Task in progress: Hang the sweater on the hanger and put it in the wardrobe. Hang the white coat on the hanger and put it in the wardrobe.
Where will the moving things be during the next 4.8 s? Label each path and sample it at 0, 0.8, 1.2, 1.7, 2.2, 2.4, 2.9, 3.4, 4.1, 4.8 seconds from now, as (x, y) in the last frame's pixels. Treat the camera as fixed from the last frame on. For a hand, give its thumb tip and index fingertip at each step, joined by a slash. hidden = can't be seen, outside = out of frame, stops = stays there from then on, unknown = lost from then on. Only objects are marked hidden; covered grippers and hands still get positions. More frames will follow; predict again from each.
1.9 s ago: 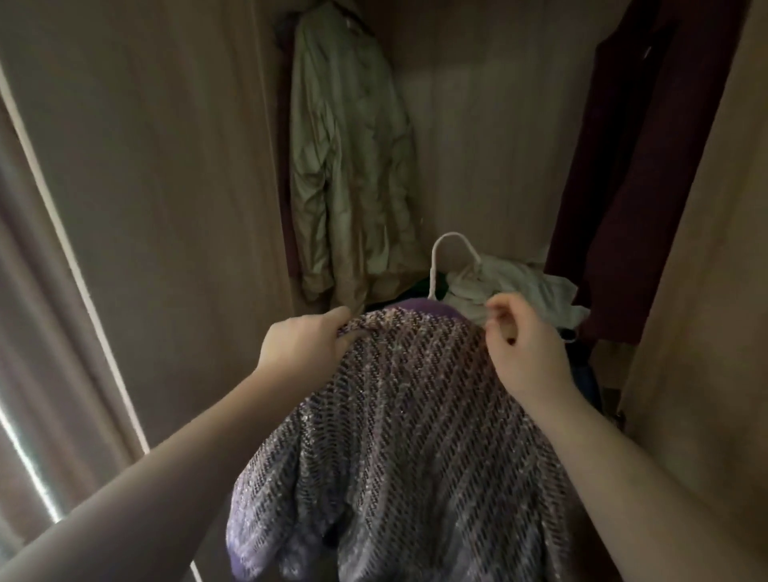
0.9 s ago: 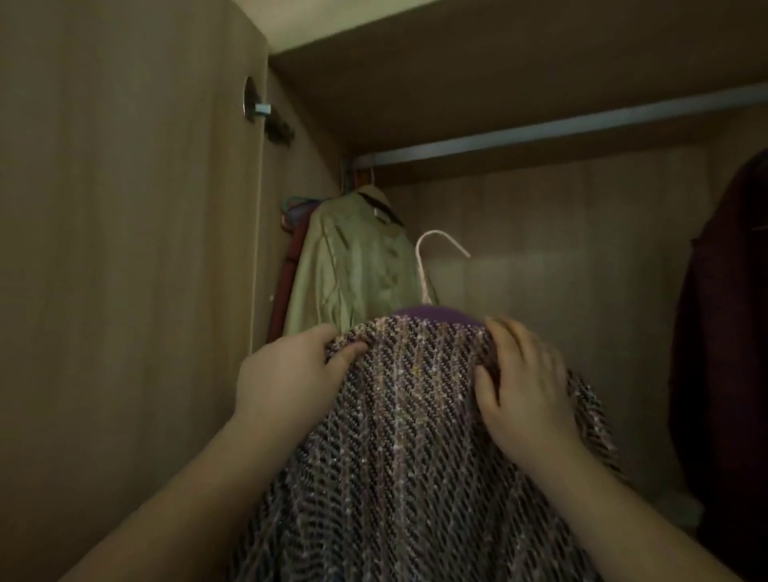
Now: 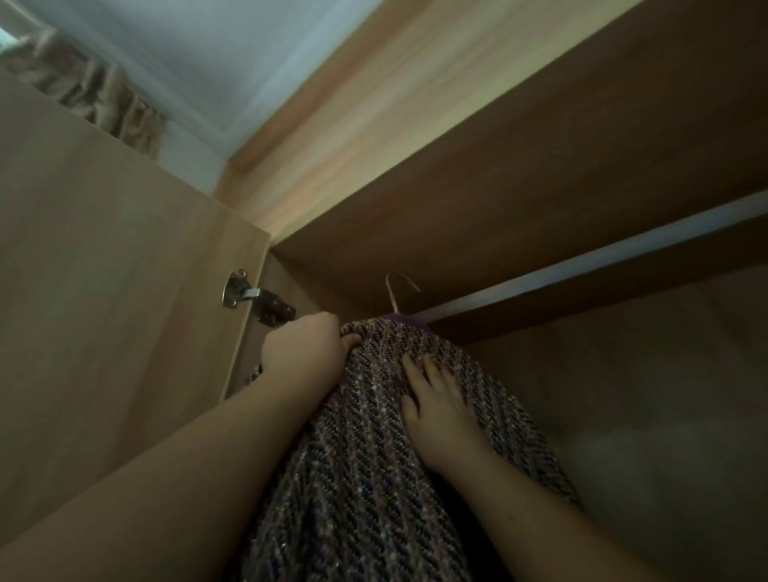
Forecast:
purple tweed sweater: (378, 456) (426, 534) outside outside hidden hidden hidden hidden hidden hidden
pale pink hanger: (394, 300) (424, 356) (423, 371) hidden hidden hidden hidden hidden hidden hidden
left hand: (360, 330)/(329, 345) (419, 480)/(421, 419) outside unknown
right hand: (402, 390)/(406, 353) (438, 518)/(445, 467) outside unknown

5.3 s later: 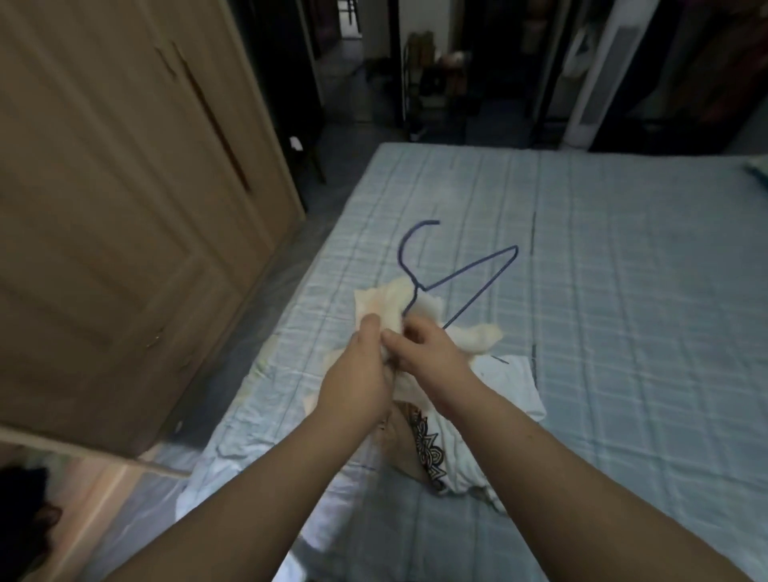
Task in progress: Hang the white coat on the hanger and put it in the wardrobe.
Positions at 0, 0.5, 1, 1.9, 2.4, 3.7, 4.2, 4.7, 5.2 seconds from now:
cream white coat: (384, 314) (305, 404) (262, 429) (259, 407) (294, 326) (377, 269) (355, 235) (366, 273) (308, 340)
purple wire hanger: (434, 300) (275, 356) (196, 401) (188, 365) (227, 209) (416, 65) (360, 0) (341, 85) (241, 169)
left hand: (389, 354)/(386, 324) (236, 399)/(228, 373) (153, 443)/(153, 421) (136, 396)/(145, 375) (107, 226)/(136, 194) (332, 79)/(331, 46) (240, 10)/outside outside (79, 183)/(102, 183)
right hand: (379, 334)/(385, 341) (361, 399)/(350, 388) (270, 415)/(302, 375) (316, 351)/(322, 345) (409, 200)/(405, 208) (387, 152)/(441, 83) outside (366, 125)/(394, 109) (317, 200)/(297, 156)

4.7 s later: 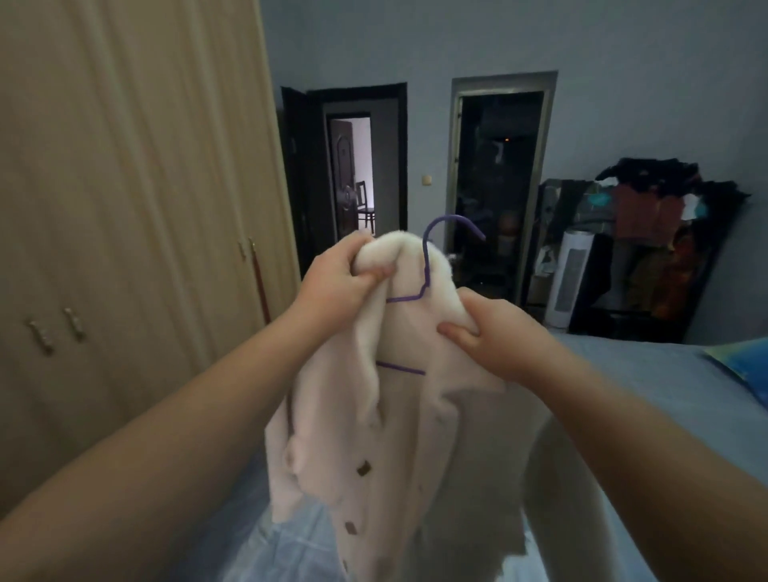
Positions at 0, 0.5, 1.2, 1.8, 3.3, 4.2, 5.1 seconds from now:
cream white coat: (414, 420) (363, 479) outside outside outside hidden hidden
purple wire hanger: (418, 302) (361, 345) hidden hidden hidden hidden hidden
left hand: (392, 266)/(386, 260) (300, 351)/(294, 349) unknown
right hand: (439, 327)/(452, 319) (408, 366)/(396, 340) unknown

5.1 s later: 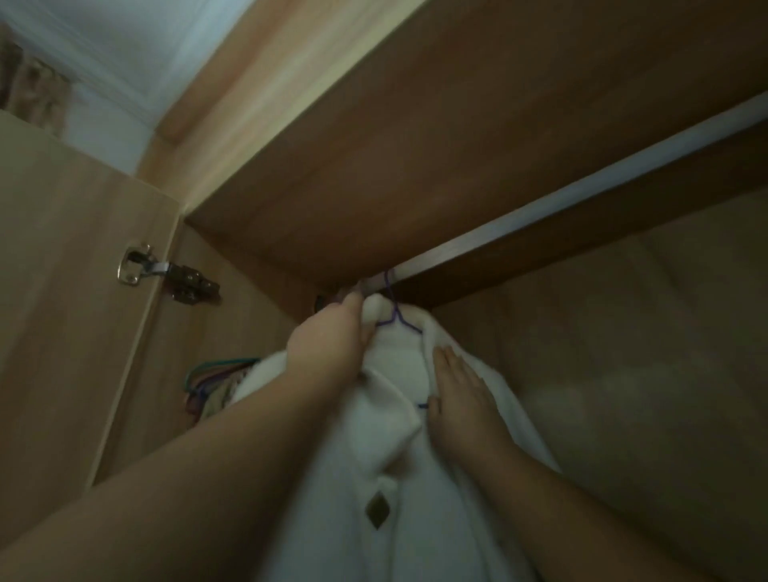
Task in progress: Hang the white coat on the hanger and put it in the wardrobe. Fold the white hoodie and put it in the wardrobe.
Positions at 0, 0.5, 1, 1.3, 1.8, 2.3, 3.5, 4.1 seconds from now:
cream white coat: (390, 468) outside outside outside hidden hidden hidden hidden
left hand: (374, 316)/(358, 311) (374, 572)/(376, 514) unknown
right hand: (433, 394)/(439, 348) outside/(505, 528) unknown

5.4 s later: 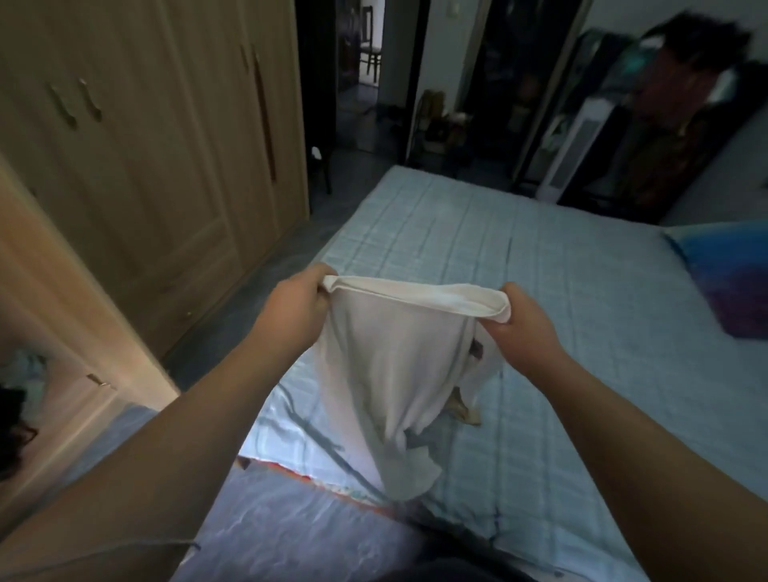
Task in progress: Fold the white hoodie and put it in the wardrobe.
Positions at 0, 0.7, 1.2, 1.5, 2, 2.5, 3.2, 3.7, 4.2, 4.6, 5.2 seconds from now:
white sweatshirt with mandala print: (396, 372) (635, 393) (711, 387) (729, 386) outside (736, 461) (623, 432) (603, 431) (609, 428) (606, 439) (615, 426)
left hand: (323, 288)/(339, 279) (588, 254)/(585, 254) (663, 251)/(658, 257) (688, 281)/(677, 292) (728, 307)/(693, 303) (671, 317)/(660, 318) (574, 326)/(569, 327) (558, 335)/(554, 330) (603, 379)/(591, 361) (603, 378)/(592, 361) (598, 475)/(589, 454)
right hand: (477, 310)/(495, 315) outside outside outside outside outside (687, 360)/(688, 364) (653, 363)/(655, 361) (628, 384)/(631, 369) (627, 383)/(631, 370) (660, 493)/(656, 472)

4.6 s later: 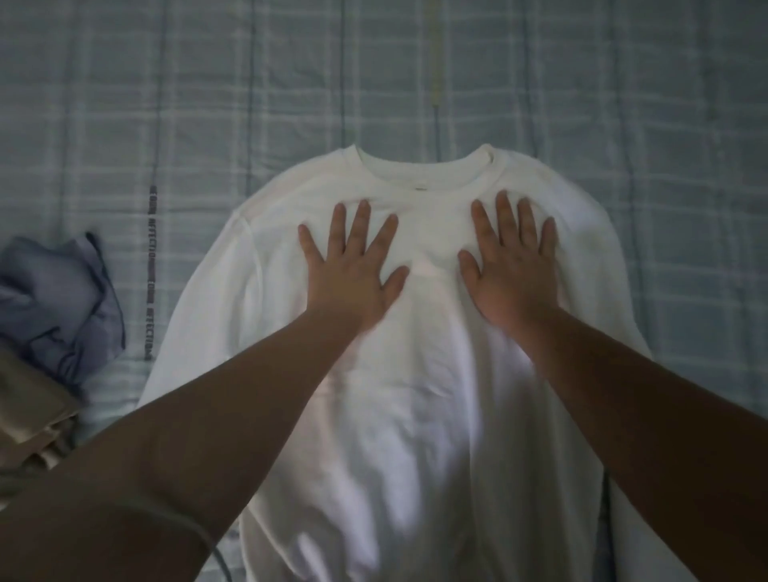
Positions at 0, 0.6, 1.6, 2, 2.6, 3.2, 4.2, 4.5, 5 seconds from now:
white sweatshirt with mandala print: (420, 384) (421, 379) (418, 397) (419, 399) (406, 412) (366, 402) (22, 448) (149, 366) (118, 365)
left hand: (401, 265)/(386, 217) (350, 534)/(347, 476) outside outside (193, 580)/(189, 557) (88, 566)/(80, 535) outside outside outside
right hand: (467, 253)/(484, 207) (479, 528)/(485, 469) outside outside (459, 554)/(462, 484) (159, 535)/(138, 480) outside outside outside

